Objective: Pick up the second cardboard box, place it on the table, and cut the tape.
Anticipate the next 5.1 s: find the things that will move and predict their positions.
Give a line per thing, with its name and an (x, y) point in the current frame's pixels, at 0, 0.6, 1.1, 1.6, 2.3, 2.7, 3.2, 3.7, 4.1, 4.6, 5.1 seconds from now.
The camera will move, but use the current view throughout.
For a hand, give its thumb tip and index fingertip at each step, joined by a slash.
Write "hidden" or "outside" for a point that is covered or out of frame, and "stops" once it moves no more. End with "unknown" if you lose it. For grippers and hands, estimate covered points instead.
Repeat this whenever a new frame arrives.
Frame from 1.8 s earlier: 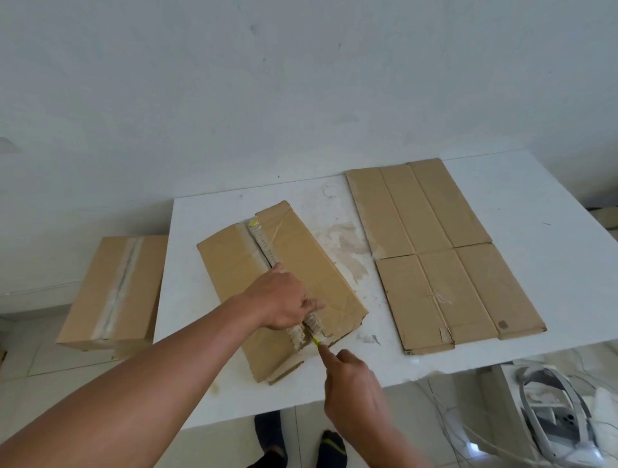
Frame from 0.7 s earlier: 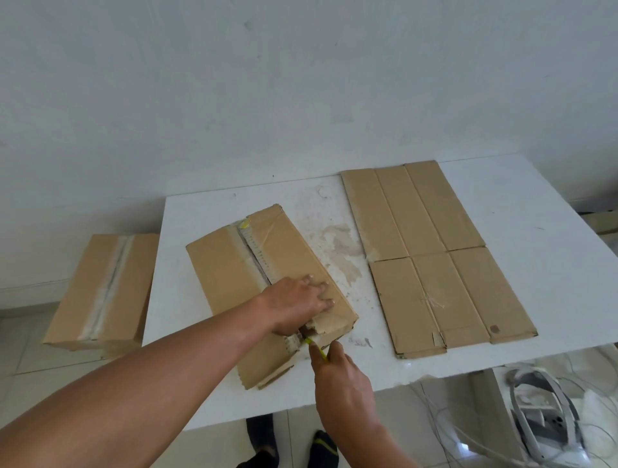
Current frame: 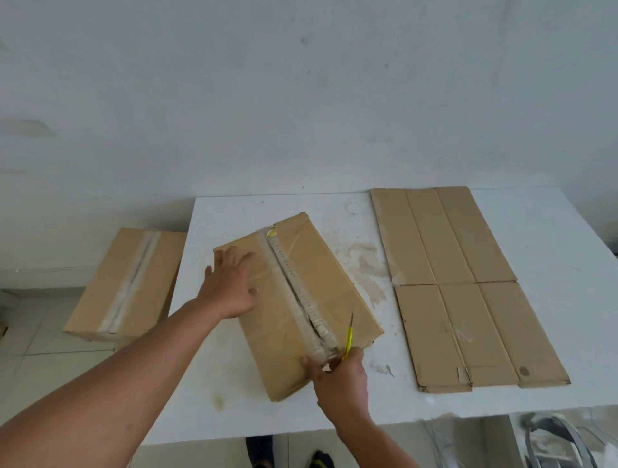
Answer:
cardboard box with yellow printed interior: (295, 301) (275, 247) (291, 255) (290, 251) (296, 255) (293, 256) (290, 253) (284, 253) (284, 257) (287, 259) (288, 261)
yellow utility knife: (349, 341) (356, 246) (341, 254) (336, 224) (329, 298) (335, 310) (322, 321) (327, 317) (330, 314) (333, 305) (351, 296)
left hand: (256, 291)/(251, 254) (236, 309)/(242, 284) (286, 274)/(291, 267) (313, 327)/(317, 274) (314, 326)/(311, 276) (313, 324)/(309, 270) (309, 325)/(318, 288) (328, 281)/(318, 285) (320, 291)/(362, 266) (312, 283)/(358, 269) (309, 285)/(356, 271)
right hand: (304, 355)/(332, 359) (330, 265)/(351, 263) (319, 280)/(342, 271) (336, 243)/(343, 234) (348, 316)/(335, 303) (353, 329)/(339, 315) (335, 342)/(324, 347) (348, 346)/(336, 303) (355, 334)/(338, 299) (354, 322)/(340, 290) (379, 309)/(357, 282)

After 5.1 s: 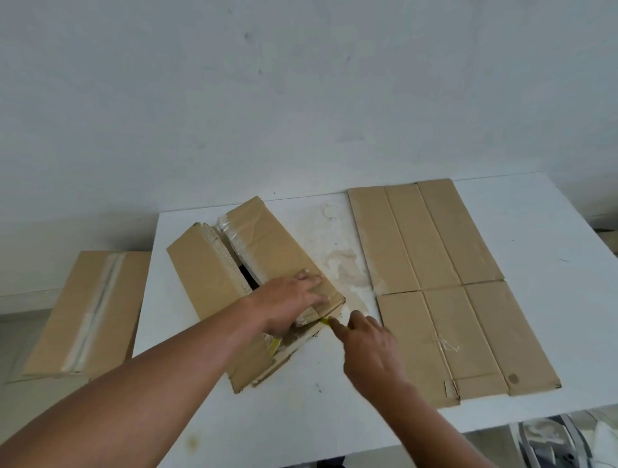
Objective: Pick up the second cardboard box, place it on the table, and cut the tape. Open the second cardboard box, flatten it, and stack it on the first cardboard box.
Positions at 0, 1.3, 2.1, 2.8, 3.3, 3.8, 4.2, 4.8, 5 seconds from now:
cardboard box with yellow printed interior: (254, 288) (256, 289) (113, 326) (99, 325) (99, 328) (127, 316) (132, 302) (141, 307) (141, 309)
yellow utility knife: (325, 321) (354, 360) stops
left hand: (278, 313)/(330, 291) (265, 320)/(219, 280) (127, 361)/(135, 290) (49, 260)/(93, 256) (54, 269)/(20, 229) (157, 267)/(149, 241) (210, 294)/(192, 253) (181, 305)/(172, 262) (183, 286)/(178, 254)
right hand: (355, 335)/(331, 305) (314, 301)/(313, 278) (132, 339)/(138, 369) (56, 372)/(83, 357) (73, 417)/(76, 347) (222, 287)/(217, 274) (222, 215)/(208, 238) (186, 254)/(183, 264) (179, 219)/(191, 249)

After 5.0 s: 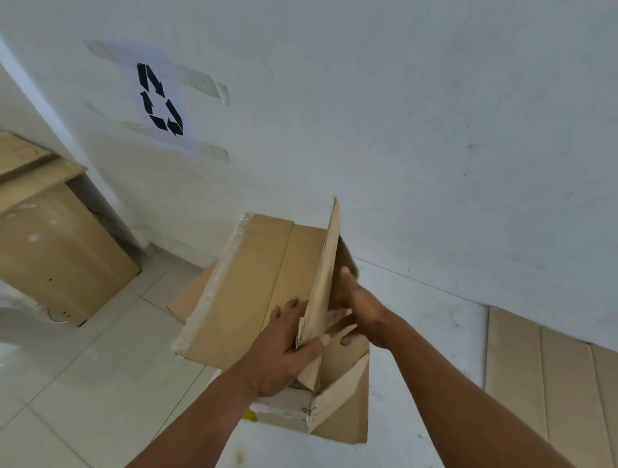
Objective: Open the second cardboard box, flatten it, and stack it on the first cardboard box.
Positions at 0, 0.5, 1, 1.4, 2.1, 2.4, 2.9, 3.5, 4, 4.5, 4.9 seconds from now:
cardboard box with yellow printed interior: (285, 325) (297, 315) (300, 353) (299, 355) (300, 359) (342, 381) outside outside outside outside outside
left hand: (333, 333)/(337, 301) (341, 341)/(340, 283) (283, 350)/(294, 329) (277, 337)/(281, 318) (267, 324)/(264, 306) (302, 343)/(303, 319) (484, 419)/(487, 387) (595, 466)/(604, 405) (504, 435)/(497, 386) (526, 448)/(484, 396) (515, 441)/(487, 393)
right hand: (342, 268)/(332, 292) (360, 279)/(349, 289) (349, 341)/(384, 327) (322, 355)/(343, 335) (332, 356)/(379, 347) (381, 382)/(435, 370) outside outside outside outside outside

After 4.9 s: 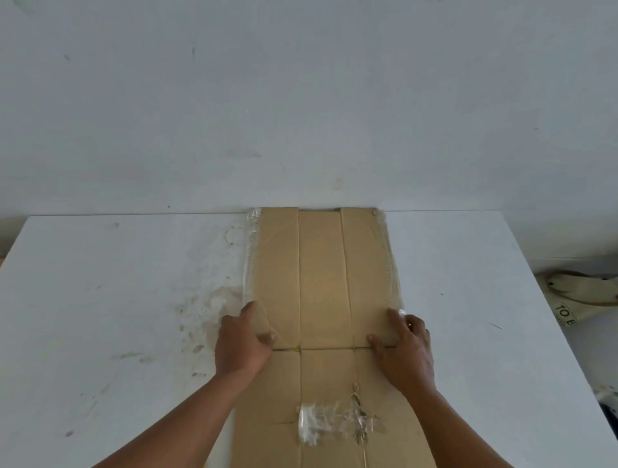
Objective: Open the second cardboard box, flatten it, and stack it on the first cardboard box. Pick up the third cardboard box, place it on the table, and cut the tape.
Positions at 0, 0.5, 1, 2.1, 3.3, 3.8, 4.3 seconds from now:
cardboard box with yellow printed interior: (326, 348) (303, 347) (328, 346) stops
orange-brown taped cardboard box: outside outside outside outside (15, 408) (19, 412) (32, 409)
yellow utility knife: (172, 452) (172, 452) (172, 452) hidden outside (190, 429) outside
left hand: (276, 331)/(253, 299) (254, 332)/(229, 304) (147, 342)/(143, 319) outside outside outside outside
right hand: (373, 335)/(393, 309) (350, 333)/(368, 306) (263, 331)/(268, 311) outside (161, 448)/(172, 450) (172, 422)/(188, 420) outside

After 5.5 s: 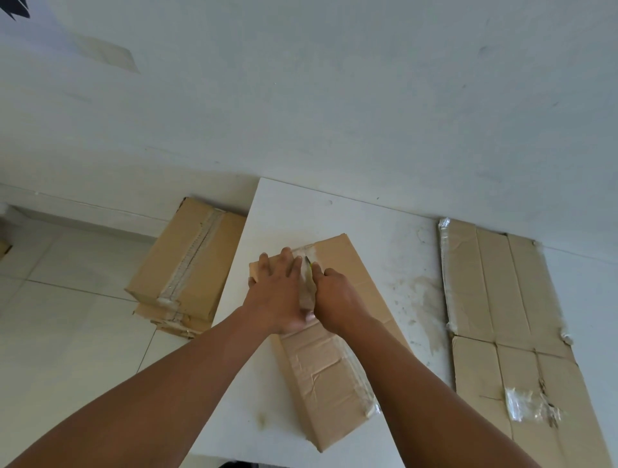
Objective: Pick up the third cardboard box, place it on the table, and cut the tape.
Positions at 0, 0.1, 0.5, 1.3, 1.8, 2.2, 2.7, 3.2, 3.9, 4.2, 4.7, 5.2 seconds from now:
orange-brown taped cardboard box: (330, 335) (329, 336) (329, 337) (337, 336) (340, 338) (342, 340) (346, 341) (351, 348) (351, 348) (357, 348) (330, 346) (329, 346)
yellow utility knife: (310, 265) (311, 268) (316, 282) (340, 334) (368, 388) (382, 411) (388, 423) (396, 434) (384, 445) (388, 438) (394, 431) (384, 417)
left hand: (316, 316)/(299, 258) (317, 316)/(300, 259) (314, 317)/(298, 260) (341, 402)/(316, 304) (344, 422)/(312, 313) (344, 422)/(313, 313) (368, 447)/(375, 386) (371, 455)/(374, 390) (370, 417)/(375, 404) (383, 419)/(373, 400) (368, 379)/(413, 351) (361, 383)/(408, 354)
right hand: (318, 301)/(315, 256) (319, 300)/(315, 257) (328, 306)/(321, 278) (354, 361)/(342, 325) (387, 421)/(370, 383) (405, 447)/(386, 409) (412, 467)/(392, 406) (417, 463)/(396, 415) outside/(379, 431) outside/(393, 418) (433, 463)/(398, 415) outside/(391, 429)

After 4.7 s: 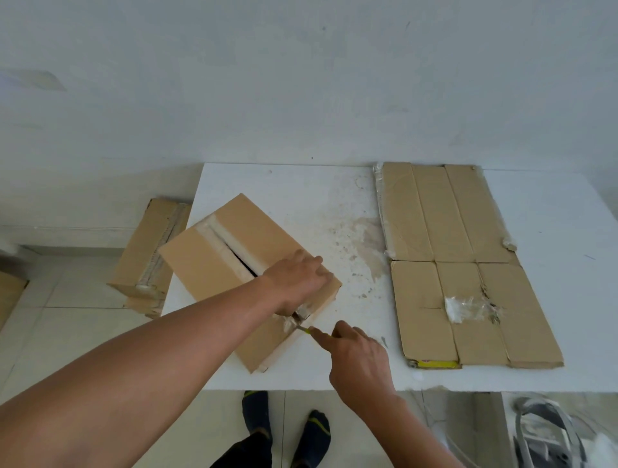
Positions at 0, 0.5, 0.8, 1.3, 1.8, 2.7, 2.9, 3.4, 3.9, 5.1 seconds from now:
orange-brown taped cardboard box: (251, 275) (250, 275) (250, 279) (249, 280) (249, 279) (238, 294) (242, 284) (234, 248) (268, 227) (267, 218)
yellow utility knife: (307, 330) (305, 325) (308, 323) (312, 321) (332, 305) (329, 299) (329, 279) (312, 201) (320, 230) (301, 227)
left hand: (290, 298)/(330, 269) (283, 301)/(326, 273) (288, 303)/(326, 272) (284, 307)/(321, 278) (285, 306)/(318, 279) (311, 295)/(298, 267) (272, 293)/(269, 241) (230, 257)/(204, 217) (260, 259)/(223, 223) (256, 287)/(276, 238)
right hand: (344, 350)/(310, 317) (342, 371)/(311, 333) (336, 347)/(304, 318) (353, 329)/(314, 310) (370, 323)/(333, 302) (294, 310)/(318, 305) (298, 294)/(320, 286) (292, 222)/(316, 206) (303, 243)/(320, 226) (306, 239)/(301, 245)

